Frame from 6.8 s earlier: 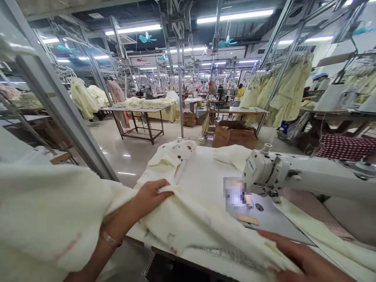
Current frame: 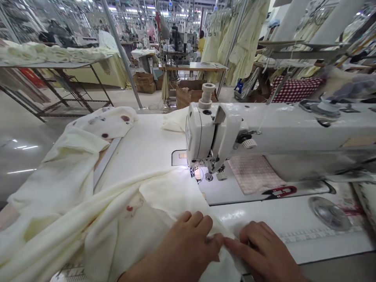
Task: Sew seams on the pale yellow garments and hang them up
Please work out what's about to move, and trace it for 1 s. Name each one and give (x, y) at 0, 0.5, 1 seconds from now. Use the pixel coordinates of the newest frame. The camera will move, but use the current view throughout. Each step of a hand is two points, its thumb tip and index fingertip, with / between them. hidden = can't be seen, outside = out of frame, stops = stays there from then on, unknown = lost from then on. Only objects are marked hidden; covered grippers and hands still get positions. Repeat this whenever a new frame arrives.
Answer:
pale yellow printed garment: (129, 223) (117, 227) (114, 197)
left hand: (219, 252)/(220, 239) (205, 228)/(198, 197) (187, 187)/(188, 167)
right hand: (239, 243)/(225, 239) (236, 251)/(224, 240) (205, 212)/(197, 208)

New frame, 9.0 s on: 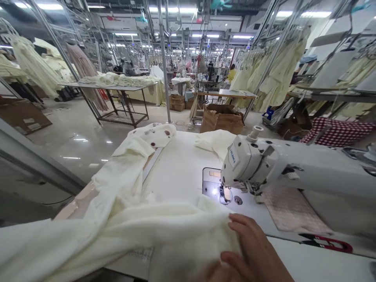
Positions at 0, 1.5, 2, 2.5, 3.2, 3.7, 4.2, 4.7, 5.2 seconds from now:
pale yellow printed garment: (153, 231) (134, 279) (138, 238) (141, 230) (143, 250) (154, 232) (153, 234) (155, 230) (154, 223)
left hand: outside/(238, 262) outside (210, 197)/(214, 203) (215, 184)/(216, 189) (165, 188)/(165, 190) (217, 199)/(216, 203) (208, 195)/(214, 200) (217, 207)/(219, 213) (211, 205)/(215, 202)

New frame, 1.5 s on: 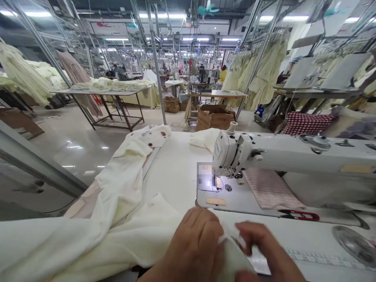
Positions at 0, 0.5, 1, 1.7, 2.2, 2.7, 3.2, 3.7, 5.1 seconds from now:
pale yellow printed garment: (141, 235) (141, 217) (144, 211) (146, 220) (154, 216) (153, 216) (155, 213) (154, 209) (165, 188)
left hand: (211, 237)/(220, 244) (201, 182)/(204, 187) (204, 172)/(205, 176) (161, 171)/(162, 175) (208, 186)/(207, 190) (199, 182)/(205, 186) (208, 192)/(209, 196) (203, 192)/(206, 189) (204, 205)/(209, 194)

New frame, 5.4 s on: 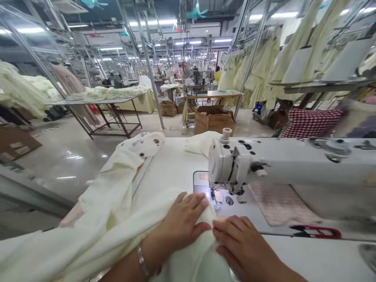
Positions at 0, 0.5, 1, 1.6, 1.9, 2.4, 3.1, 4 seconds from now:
pale yellow printed garment: (141, 227) (143, 218) (148, 223) (151, 212) (151, 207) (145, 205) (135, 218) (134, 224)
left hand: (210, 224)/(210, 204) (213, 211)/(210, 192) (213, 217)/(213, 209) (208, 208)/(212, 206) (209, 198)/(209, 198) (200, 186)/(205, 181) (186, 228)/(189, 229) (203, 240)/(202, 223)
right hand: (219, 243)/(211, 233) (219, 229)/(213, 220) (220, 228)/(213, 217) (220, 227)/(212, 222) (220, 216)/(214, 212) (212, 236)/(206, 231) (206, 270)/(196, 227) (209, 235)/(203, 236)

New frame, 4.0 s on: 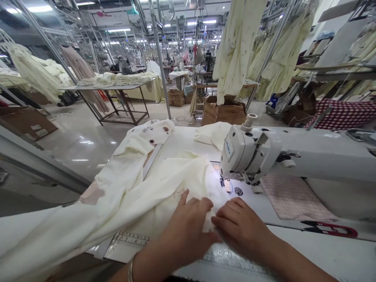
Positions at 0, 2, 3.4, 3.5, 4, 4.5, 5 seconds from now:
pale yellow printed garment: (147, 204) (156, 184) (154, 198) (154, 197) (156, 191) stops
left hand: (213, 224)/(212, 209) (215, 173)/(222, 162) (220, 210)/(223, 201) (219, 204)/(222, 194) (219, 197)/(222, 179) (221, 196)/(221, 191) (222, 196)/(222, 199)
right hand: (219, 220)/(213, 221) (239, 193)/(234, 192) (231, 210)/(226, 211) (232, 210)/(224, 210) (230, 201)/(226, 204) (230, 202)/(226, 206) (241, 184)/(233, 189)

